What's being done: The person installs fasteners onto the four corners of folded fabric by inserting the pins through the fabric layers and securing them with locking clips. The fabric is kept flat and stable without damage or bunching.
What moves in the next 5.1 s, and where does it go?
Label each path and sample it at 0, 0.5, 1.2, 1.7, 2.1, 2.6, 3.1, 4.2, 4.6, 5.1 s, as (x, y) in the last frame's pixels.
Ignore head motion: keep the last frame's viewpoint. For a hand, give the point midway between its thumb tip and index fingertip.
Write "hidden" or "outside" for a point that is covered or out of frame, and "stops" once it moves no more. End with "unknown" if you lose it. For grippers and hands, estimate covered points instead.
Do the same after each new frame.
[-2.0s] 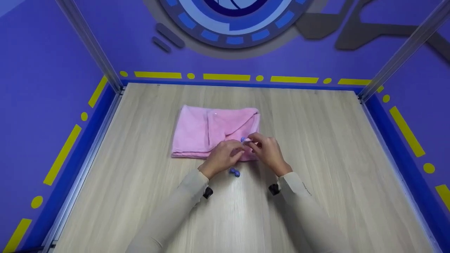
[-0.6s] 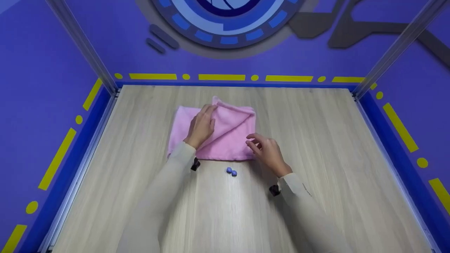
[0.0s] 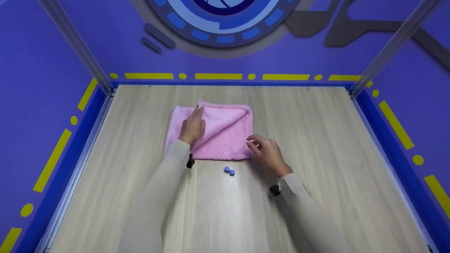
left hand: (206, 116) (207, 121) (205, 116) (202, 121) (201, 128) unknown
right hand: (249, 145) (250, 146) (258, 140) (263, 142) (265, 147) (268, 152) (269, 154) (273, 152) stops

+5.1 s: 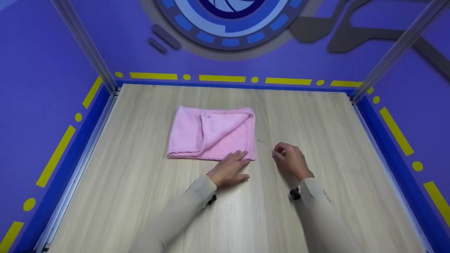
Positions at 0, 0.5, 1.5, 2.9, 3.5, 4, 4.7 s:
small clear-headed pin: (273, 150) (271, 148) (251, 145) hidden hidden hidden hidden
left hand: (252, 170) (252, 159) (246, 147) (247, 148) (247, 149) (248, 150) (238, 169)
right hand: (276, 155) (275, 152) (255, 148) (250, 143) (248, 143) (248, 145) (250, 147)

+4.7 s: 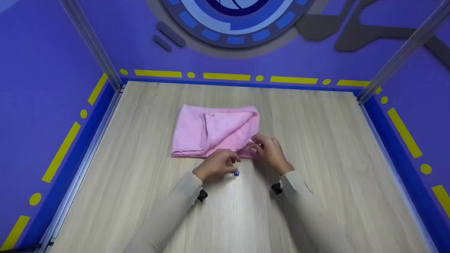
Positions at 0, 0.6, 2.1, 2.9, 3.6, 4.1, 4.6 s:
blue fastener cap: hidden (233, 168) (243, 140) (241, 141) (242, 142) stops
left hand: (242, 169) (239, 172) (246, 142) stops

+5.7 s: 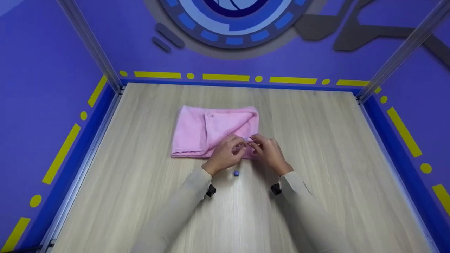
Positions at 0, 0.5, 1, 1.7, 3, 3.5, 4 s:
left hand: (248, 151) (246, 148) (237, 132) (218, 117) (210, 120) (209, 119) (207, 125)
right hand: (252, 145) (251, 143) (254, 137) (253, 143) (255, 145) (263, 142) (263, 141)

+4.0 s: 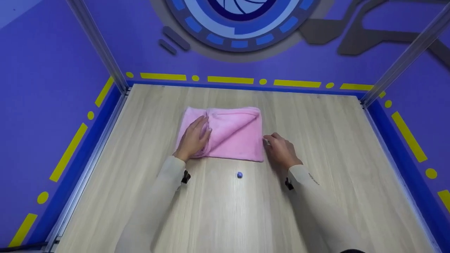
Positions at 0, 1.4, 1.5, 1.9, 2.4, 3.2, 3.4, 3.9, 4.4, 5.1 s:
small clear-headed pin: (266, 142) (265, 142) (265, 143) (266, 143) (267, 143) (271, 145) (270, 145) (271, 148) (267, 148) (256, 143)
left hand: (211, 126) (220, 134) (223, 135) (239, 142) (258, 154) (262, 169) (262, 167) (261, 158) (256, 148) (251, 147)
right hand: (267, 144) (269, 146) (268, 146) (268, 147) (271, 147) (274, 148) (273, 149) (274, 152) (269, 151) (259, 142)

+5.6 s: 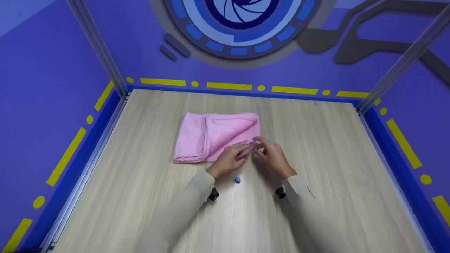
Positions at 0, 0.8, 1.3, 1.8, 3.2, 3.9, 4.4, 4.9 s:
blue fastener cap: (238, 180) (238, 180) (238, 180) (238, 180) (238, 180) (239, 178) (239, 176) (243, 157)
left hand: (251, 154) (252, 156) (252, 156) (251, 154) (248, 155) (247, 179) (245, 180) (248, 161)

